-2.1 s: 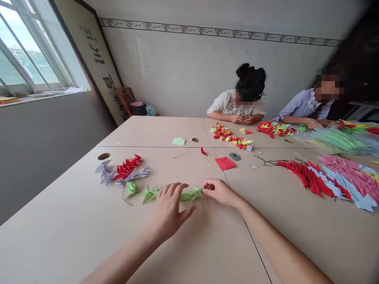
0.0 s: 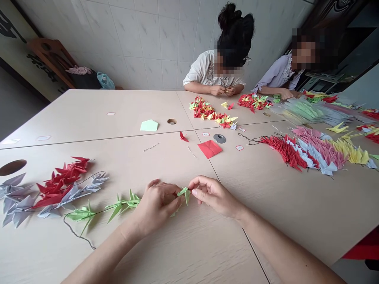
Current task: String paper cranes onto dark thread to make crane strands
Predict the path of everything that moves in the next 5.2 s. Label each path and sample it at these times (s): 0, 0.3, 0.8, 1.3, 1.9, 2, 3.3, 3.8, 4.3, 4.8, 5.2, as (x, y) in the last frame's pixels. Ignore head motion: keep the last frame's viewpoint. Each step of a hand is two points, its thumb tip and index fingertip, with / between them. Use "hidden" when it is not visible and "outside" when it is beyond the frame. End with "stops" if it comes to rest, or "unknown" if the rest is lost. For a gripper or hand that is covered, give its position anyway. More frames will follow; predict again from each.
strand of green paper cranes on dark thread: (136, 203) (136, 204) (163, 220) (171, 216) (168, 214) (167, 214) (170, 210) (169, 211) (169, 206) (174, 208) (172, 196)
left hand: (183, 198)/(182, 207) (185, 201)/(185, 207) (179, 202)/(182, 204) (187, 203)/(182, 206) (183, 190)/(176, 198) (183, 191)/(176, 197) (182, 191)/(180, 195) (181, 188)/(178, 192) (183, 186)/(177, 189) (184, 194)/(184, 195) (177, 203)/(181, 198)
right hand: (192, 192)/(189, 192) (189, 194)/(191, 200) (193, 190)/(194, 195) (189, 194)/(191, 201) (191, 189)/(192, 198) (191, 190)/(193, 198) (188, 200)/(189, 194) (194, 187)/(193, 190) (193, 185)/(194, 188) (185, 199)/(190, 199) (189, 191)/(192, 193)

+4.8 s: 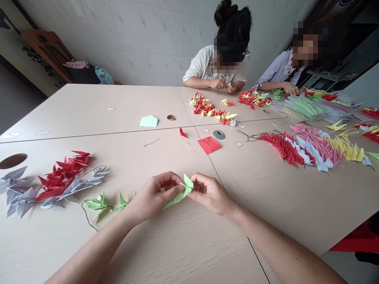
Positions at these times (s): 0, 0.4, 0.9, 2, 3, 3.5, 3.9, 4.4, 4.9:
strand of green paper cranes on dark thread: (173, 200) (172, 190) (172, 190) (171, 189) (172, 204) (172, 198) (172, 197) (175, 202) (168, 192)
left hand: (184, 187)/(183, 188) (176, 196)/(180, 191) (177, 197)/(179, 195) (177, 195)/(175, 198) (181, 187)/(175, 193) (180, 180)/(171, 186) (182, 182)/(172, 188) (186, 188)/(176, 195) (179, 187)/(181, 189)
right hand: (185, 192)/(189, 192) (188, 185)/(191, 186) (192, 178)/(196, 185) (188, 190)/(186, 191) (187, 191)/(193, 186) (191, 181)/(192, 188) (193, 179)/(194, 186) (188, 190)/(190, 188) (189, 185)/(189, 188)

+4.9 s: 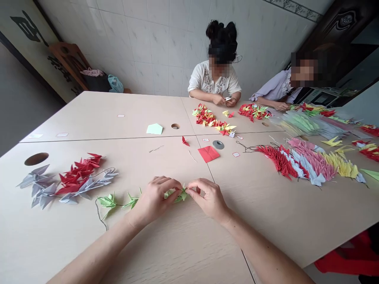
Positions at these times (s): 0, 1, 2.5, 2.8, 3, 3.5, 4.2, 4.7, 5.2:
strand of green paper cranes on dark thread: (169, 194) (173, 196) (174, 195) (175, 197) (176, 198) (170, 200) (175, 199) (166, 204) (180, 201)
left hand: (179, 190)/(182, 193) (178, 184)/(175, 188) (177, 198)/(174, 205) (174, 198)/(170, 205) (172, 197)/(172, 203) (170, 203)/(174, 202) (169, 199)/(170, 203) (158, 203)/(160, 207) (178, 197)/(178, 204)
right hand: (189, 190)/(188, 192) (186, 186)/(188, 184) (182, 203)/(179, 190) (187, 205)/(180, 190) (189, 202)/(182, 192) (198, 195)/(191, 184) (186, 198)/(183, 198) (192, 193)/(190, 194) (192, 195)/(188, 198)

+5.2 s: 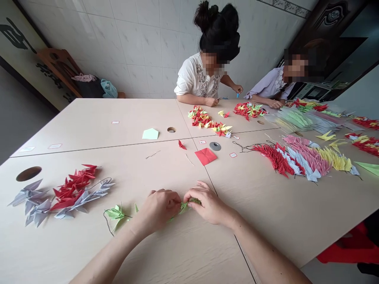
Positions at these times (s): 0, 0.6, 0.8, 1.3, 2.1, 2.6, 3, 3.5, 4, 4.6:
strand of green paper cranes on dark thread: (179, 208) (171, 212) (170, 213) (160, 218) (175, 212) (168, 215) (170, 213) (177, 210) (183, 212) (173, 212)
left hand: (177, 205)/(177, 212) (177, 200)/(173, 203) (181, 200)/(175, 204) (181, 194)/(172, 199) (178, 207)/(177, 199) (179, 196)/(180, 191) (179, 195)/(177, 200) (178, 201)/(178, 203) (176, 209)/(179, 211) (176, 214)/(181, 217)
right hand: (191, 202)/(187, 205) (187, 201)/(190, 205) (182, 204)/(188, 205) (188, 193)/(191, 202) (183, 211)/(181, 199) (186, 202)/(187, 204) (185, 198)/(188, 200) (186, 198)/(187, 201) (187, 204)/(187, 205) (187, 206)/(189, 208)

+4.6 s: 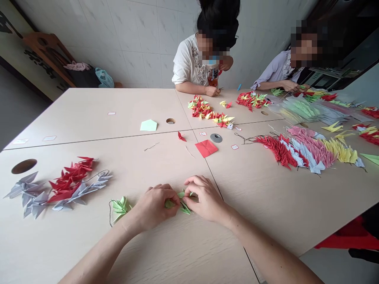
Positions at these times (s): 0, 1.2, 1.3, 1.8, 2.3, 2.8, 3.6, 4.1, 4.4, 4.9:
strand of green paper cranes on dark thread: (172, 204) (175, 208) (175, 206) (160, 209) (172, 207) (167, 211) (152, 212) (155, 212) (154, 210) (164, 212)
left hand: (174, 206)/(180, 208) (166, 213)/(169, 217) (166, 210)/(169, 213) (170, 204)/(173, 206) (169, 210)/(172, 211) (167, 207)/(171, 210) (162, 205)/(164, 206) (165, 206)/(167, 207) (166, 204)/(168, 206) (167, 224)/(168, 198)
right hand: (186, 198)/(188, 200) (186, 207)/(186, 211) (187, 202)/(186, 205) (181, 203)/(181, 208) (179, 206)/(179, 210) (183, 200)/(181, 207) (182, 198)/(181, 202) (173, 217)/(172, 202) (180, 209)/(177, 208) (190, 198)/(190, 194)

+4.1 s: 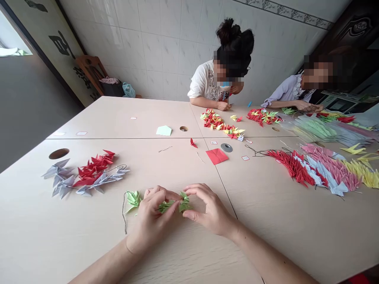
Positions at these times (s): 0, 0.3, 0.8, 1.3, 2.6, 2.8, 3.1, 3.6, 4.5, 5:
strand of green paper cranes on dark thread: (167, 205) (166, 204) (173, 210) (174, 208) (176, 202) (174, 207) (174, 210) (177, 207) (179, 204) (181, 204)
left hand: (177, 201)/(178, 203) (178, 200)/(179, 202) (176, 223)/(179, 197) (169, 211)/(169, 210) (174, 206)/(169, 211) (177, 204)/(170, 207) (179, 202)/(170, 206) (179, 199)/(171, 206) (176, 199)/(177, 203) (178, 201)/(180, 205)
right hand: (184, 213)/(184, 198) (190, 208)/(187, 206) (200, 199)/(200, 195) (180, 211)/(181, 207) (187, 203)/(192, 212) (189, 199)/(193, 212) (189, 198)/(193, 213) (186, 205)/(194, 207) (191, 200)/(191, 207) (190, 203)/(193, 207)

